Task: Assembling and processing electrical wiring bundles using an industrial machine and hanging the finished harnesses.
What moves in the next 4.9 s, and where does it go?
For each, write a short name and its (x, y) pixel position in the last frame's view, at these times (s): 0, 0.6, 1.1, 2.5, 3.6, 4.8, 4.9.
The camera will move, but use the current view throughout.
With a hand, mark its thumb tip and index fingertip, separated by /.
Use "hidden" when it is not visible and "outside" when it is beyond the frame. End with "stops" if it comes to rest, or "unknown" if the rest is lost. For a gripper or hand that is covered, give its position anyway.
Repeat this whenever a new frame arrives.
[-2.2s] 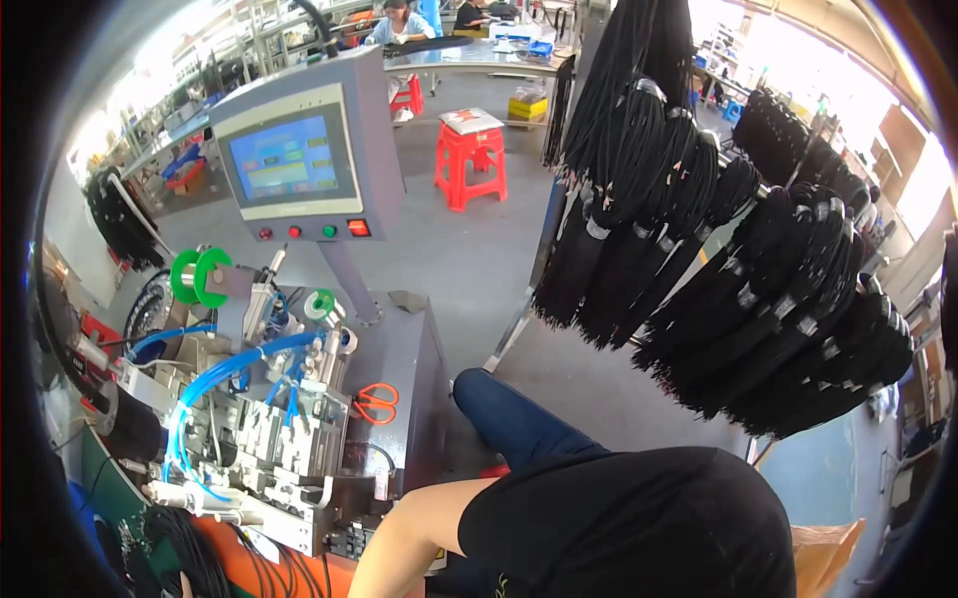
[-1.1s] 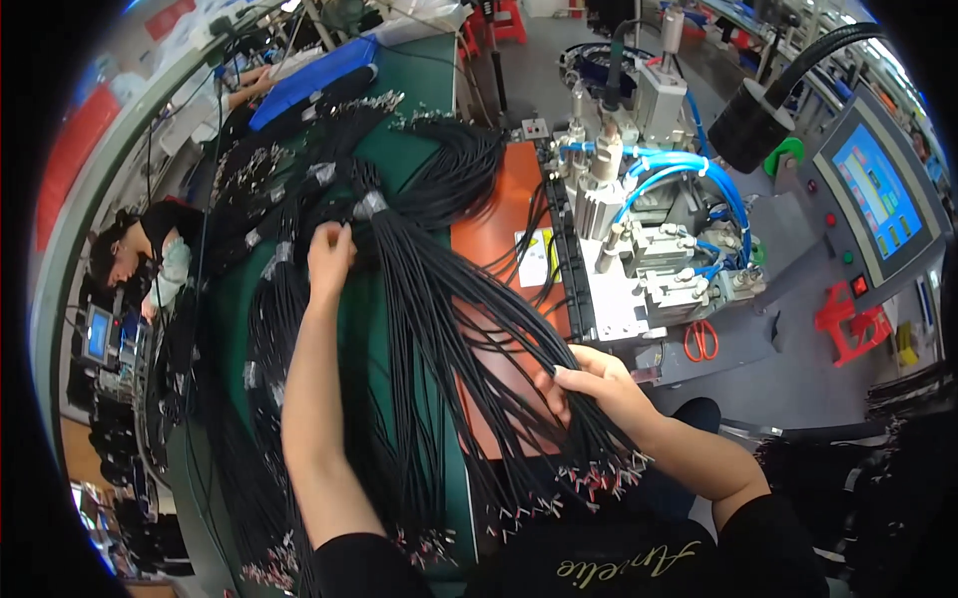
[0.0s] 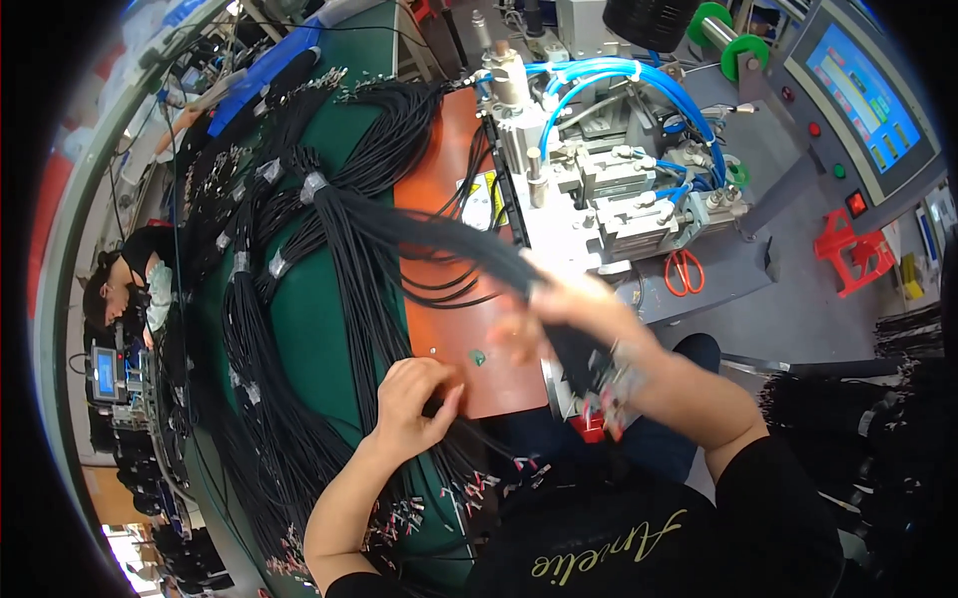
black cable bundle with colored wire ends: (434, 236) (415, 274) (424, 268) (428, 270) (429, 276) (415, 276) (419, 270)
left hand: (459, 386)/(454, 365) (542, 349)/(547, 324) (562, 354)/(564, 329) (566, 363)/(563, 347) (554, 359)/(576, 321) (527, 354)/(530, 321) (531, 347)/(531, 315)
right hand: (531, 304)/(499, 288) (594, 327)/(578, 311) (582, 332)/(571, 326) (587, 332)/(590, 324) (588, 328)/(590, 317) (747, 579)/outside outside

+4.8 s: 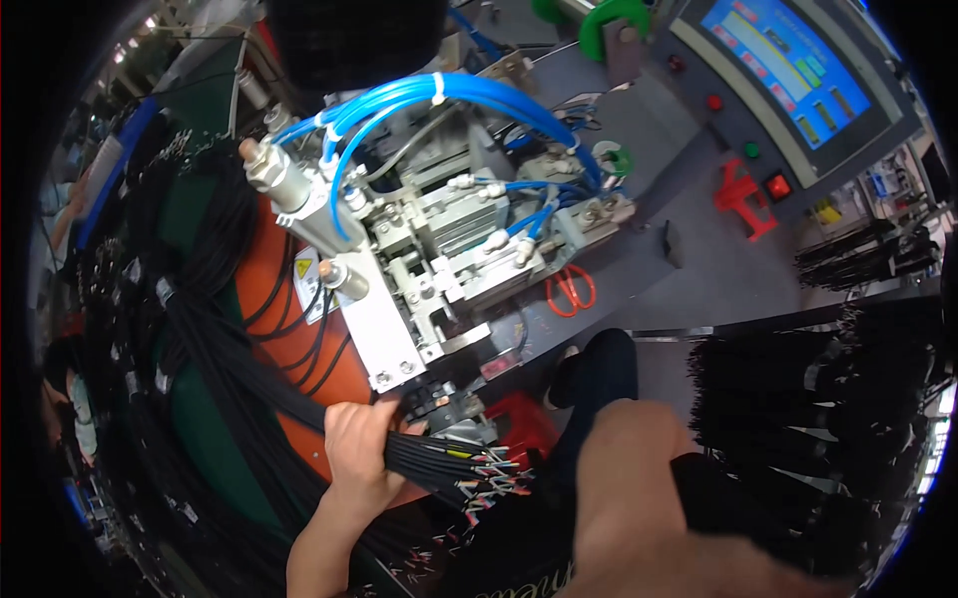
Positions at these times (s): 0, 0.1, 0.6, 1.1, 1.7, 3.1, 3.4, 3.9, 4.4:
left hand: (408, 435)/(398, 406) (409, 430)/(395, 404) (412, 446)/(400, 419) (423, 438)/(413, 409) (428, 433)/(414, 402) (448, 438)/(436, 407) (446, 434)/(433, 417) (449, 440)/(434, 427) (452, 449)/(441, 437)
right hand: outside outside (578, 473)/(550, 485) (539, 528)/(520, 511) (556, 523)/(531, 505) (452, 409)/(435, 380) (458, 403)/(437, 380) (462, 403)/(440, 400) (461, 404)/(461, 397)

